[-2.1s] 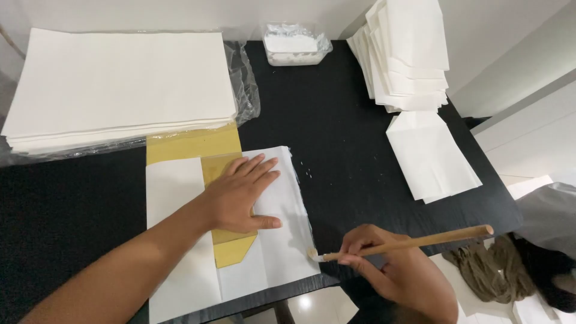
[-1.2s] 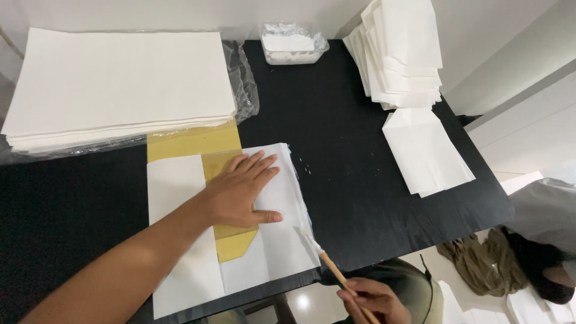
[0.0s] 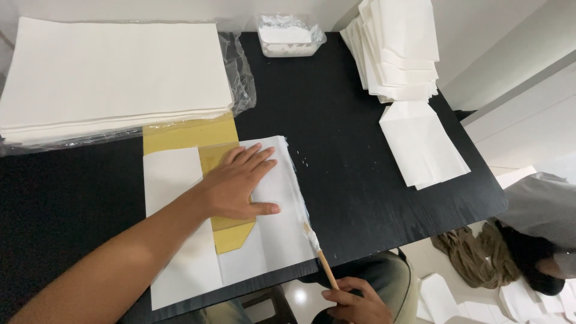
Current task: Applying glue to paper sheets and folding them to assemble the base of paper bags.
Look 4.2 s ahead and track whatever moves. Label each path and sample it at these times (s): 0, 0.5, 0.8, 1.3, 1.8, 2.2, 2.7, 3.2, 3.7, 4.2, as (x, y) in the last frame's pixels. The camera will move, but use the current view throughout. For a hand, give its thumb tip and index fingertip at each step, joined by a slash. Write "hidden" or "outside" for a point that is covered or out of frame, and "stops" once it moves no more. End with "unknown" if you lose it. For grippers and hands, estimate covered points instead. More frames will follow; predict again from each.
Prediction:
wooden glue brush: (331, 279) (410, 264) (425, 255) (410, 258) (397, 243) (407, 249) (393, 251) (415, 249) (391, 245) (420, 230)
right hand: (327, 312)/(329, 317) (391, 256)/(392, 251) (359, 240)/(360, 229) (358, 259)/(355, 254) (347, 244)/(345, 234) (361, 261)/(356, 255) (345, 250)/(342, 242) (367, 263)/(361, 258) (345, 241)/(340, 235) (365, 240)/(358, 231)

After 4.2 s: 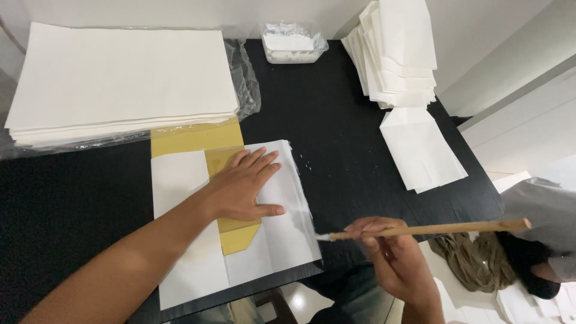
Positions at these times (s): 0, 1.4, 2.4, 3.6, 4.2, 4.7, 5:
wooden glue brush: (423, 230) (365, 164) (352, 129) (357, 112) (362, 166) (376, 189) (384, 208)
right hand: (371, 241)/(364, 232) (340, 194)/(332, 180) (325, 152)/(324, 142) (321, 120)/(323, 112) (325, 176)/(324, 170) (341, 202)/(336, 198) (348, 224)/(343, 220)

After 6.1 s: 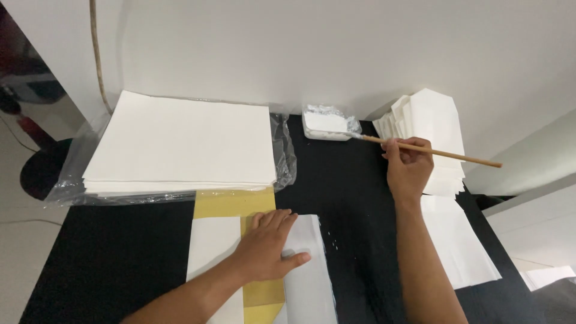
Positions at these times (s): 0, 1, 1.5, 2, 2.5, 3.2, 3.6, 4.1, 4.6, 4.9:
wooden glue brush: (423, 149) (363, 138) (360, 140) (342, 133) (342, 140) stops
white paper sheet folded into a bag: (259, 277) (257, 263) (257, 270) (254, 267) (254, 273) (258, 287) (259, 292) stops
left hand: (309, 254)/(297, 216) (307, 247)/(297, 213) (288, 227)/(294, 218) (283, 221)/(290, 222) (284, 219)/(289, 219) (281, 215)/(285, 215) (283, 216)/(282, 199) (231, 284)/(223, 243) (218, 314)/(212, 245) (222, 323)/(217, 239)
right hand: (393, 138)/(403, 142) (348, 131)/(358, 130) (356, 140)/(356, 135) (338, 135)/(337, 129) (340, 158)/(353, 146) (336, 222)/(295, 244) (348, 264)/(312, 254) (352, 268)/(310, 253) (349, 264)/(309, 254) (348, 264)/(305, 262)

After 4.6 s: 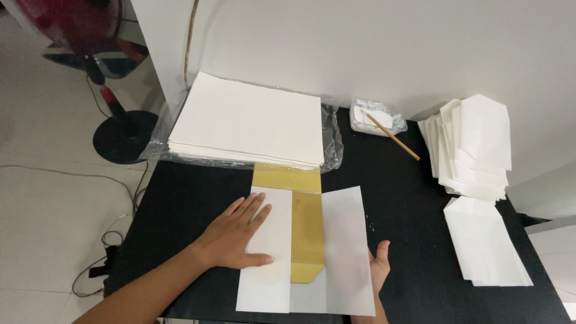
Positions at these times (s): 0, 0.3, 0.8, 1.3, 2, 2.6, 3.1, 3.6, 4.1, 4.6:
white paper sheet folded into a bag: (304, 252) (305, 251) (285, 248) (284, 248) (284, 248) (285, 247) (286, 247) (287, 247) (285, 248) (285, 255)
left hand: (272, 260)/(270, 206) (275, 267)/(275, 202) (279, 270)/(276, 194) (276, 269)/(288, 207) (274, 270)/(285, 209) (275, 267)/(290, 223) (286, 313)/(302, 269) outside/(294, 288) outside/(290, 320) (268, 322)/(267, 275)
right hand: (386, 241)/(349, 228) (385, 241)/(346, 234) (344, 224)/(309, 212) (300, 219)/(290, 211) (291, 210)/(294, 191) (287, 194)/(297, 182) (288, 195)/(299, 182) (288, 194)/(298, 181) (287, 217)/(296, 189) (286, 270)/(298, 232)

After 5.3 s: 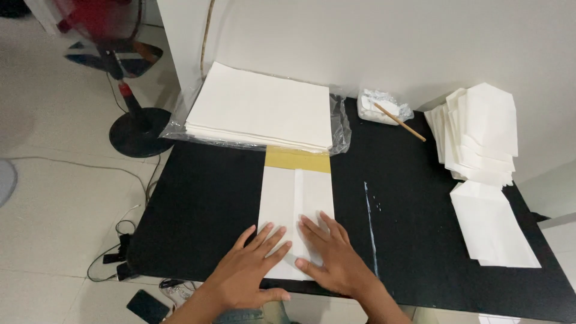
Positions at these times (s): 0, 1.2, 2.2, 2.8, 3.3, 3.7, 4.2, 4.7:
left hand: (291, 295)/(292, 244) (290, 281)/(283, 234) (289, 280)/(285, 239) (289, 277)/(286, 243) (278, 242)/(291, 224) (279, 240)/(290, 223) (285, 237)/(291, 220) (284, 225)/(288, 198)
right hand: (298, 262)/(300, 224) (293, 271)/(292, 232) (312, 285)/(316, 253) (315, 271)/(311, 236) (312, 242)/(310, 226) (307, 241)/(303, 225) (308, 240)/(310, 224) (312, 227)/(319, 213)

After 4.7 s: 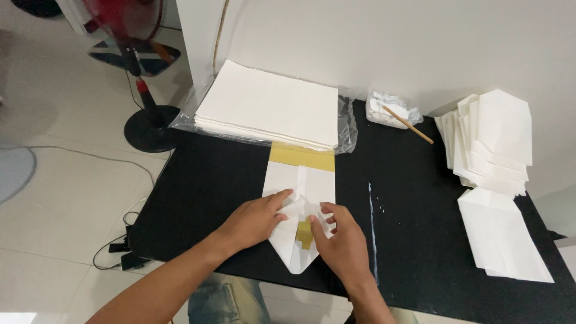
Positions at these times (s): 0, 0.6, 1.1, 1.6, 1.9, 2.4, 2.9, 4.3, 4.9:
left hand: (285, 218)/(291, 191) (291, 222)/(304, 203) (284, 215)/(302, 200) (295, 228)/(303, 198) (300, 241)/(303, 200) (278, 232)/(296, 218) (293, 230)/(305, 214) (295, 227)/(300, 218) (295, 227)/(294, 214)
right hand: (312, 220)/(321, 206) (322, 226)/(324, 210) (320, 220)/(316, 216) (313, 240)/(314, 203) (310, 250)/(311, 203) (318, 228)/(312, 203) (319, 228)/(311, 208) (314, 233)/(310, 205) (314, 234)/(310, 206)

